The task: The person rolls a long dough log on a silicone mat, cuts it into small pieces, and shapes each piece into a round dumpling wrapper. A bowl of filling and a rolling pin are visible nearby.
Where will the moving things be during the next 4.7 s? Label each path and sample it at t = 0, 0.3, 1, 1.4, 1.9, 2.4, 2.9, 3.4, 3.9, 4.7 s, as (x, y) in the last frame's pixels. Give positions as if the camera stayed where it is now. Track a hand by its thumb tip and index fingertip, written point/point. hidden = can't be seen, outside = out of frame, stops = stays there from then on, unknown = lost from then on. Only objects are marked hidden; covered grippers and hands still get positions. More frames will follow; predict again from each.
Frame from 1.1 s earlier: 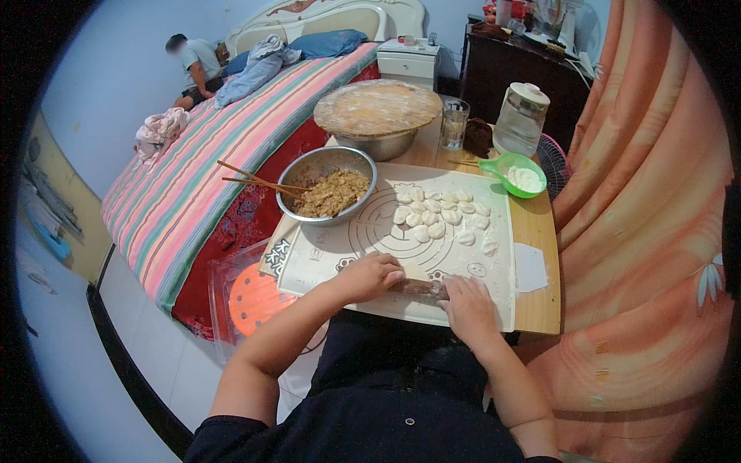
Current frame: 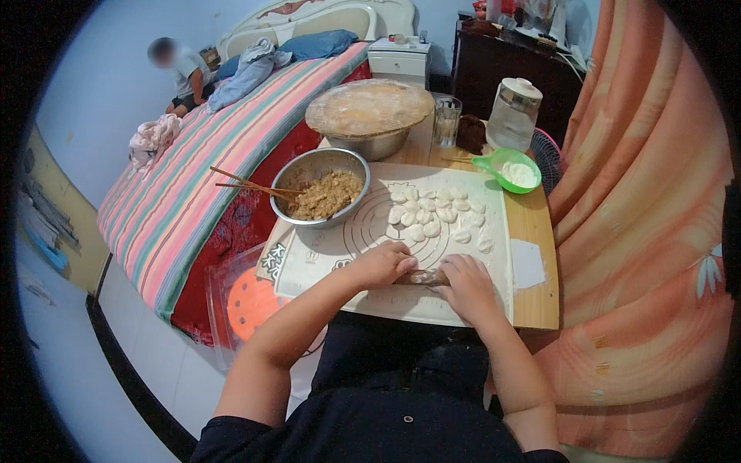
wooden rolling pin: (418, 278) (406, 269) (478, 233) (511, 236) (436, 245) (403, 265) (406, 268) (408, 289) (400, 276) (398, 277)
flat round dough wrapper: (411, 285) (405, 285) (460, 275) (493, 269) stops
small dough piece: (416, 233) (416, 233) (416, 233) (413, 246) (410, 261) (406, 276) (408, 280) (402, 278) (400, 286) (399, 286)
left hand: (413, 267)/(414, 267) (382, 258)/(384, 240) (425, 316)/(432, 279) (442, 259)/(432, 226) (420, 310)/(418, 273) (385, 248)/(382, 230) (386, 263)/(379, 238) (389, 286)/(391, 275) (373, 271)/(372, 250) (373, 278)/(367, 256)
right hand: (441, 290)/(444, 272) (424, 278)/(432, 251) (507, 289)/(516, 276) (527, 295)/(532, 284) (472, 291)/(479, 278) (431, 258)/(446, 230) (429, 268)/(441, 239) (427, 299)/(436, 272) (423, 278)/(437, 249) (425, 271)/(435, 241)

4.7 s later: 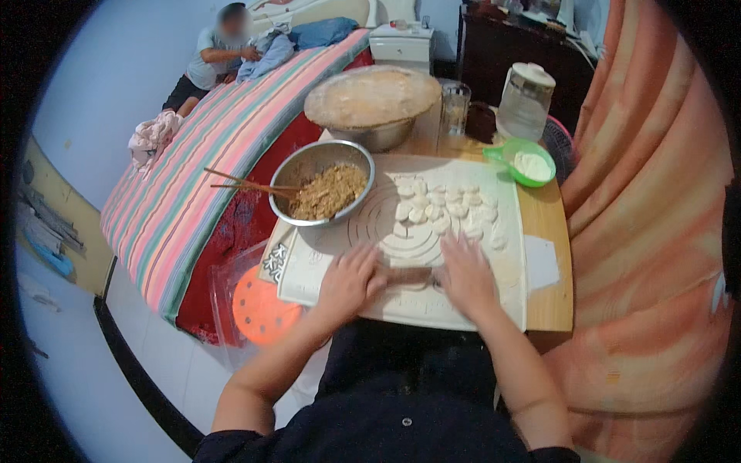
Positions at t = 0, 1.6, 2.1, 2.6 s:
wooden rolling pin: (408, 275) (429, 298) (448, 307) (466, 274)
small dough piece: (409, 286) (413, 271) (487, 244) (487, 244)
left hand: (381, 277)/(375, 254) (408, 266)/(405, 258) (444, 230)/(448, 216) (421, 299)/(418, 262)
right hand: (436, 268)/(446, 237) (469, 305)/(464, 289) (500, 322)/(498, 304) (507, 314)/(515, 290)

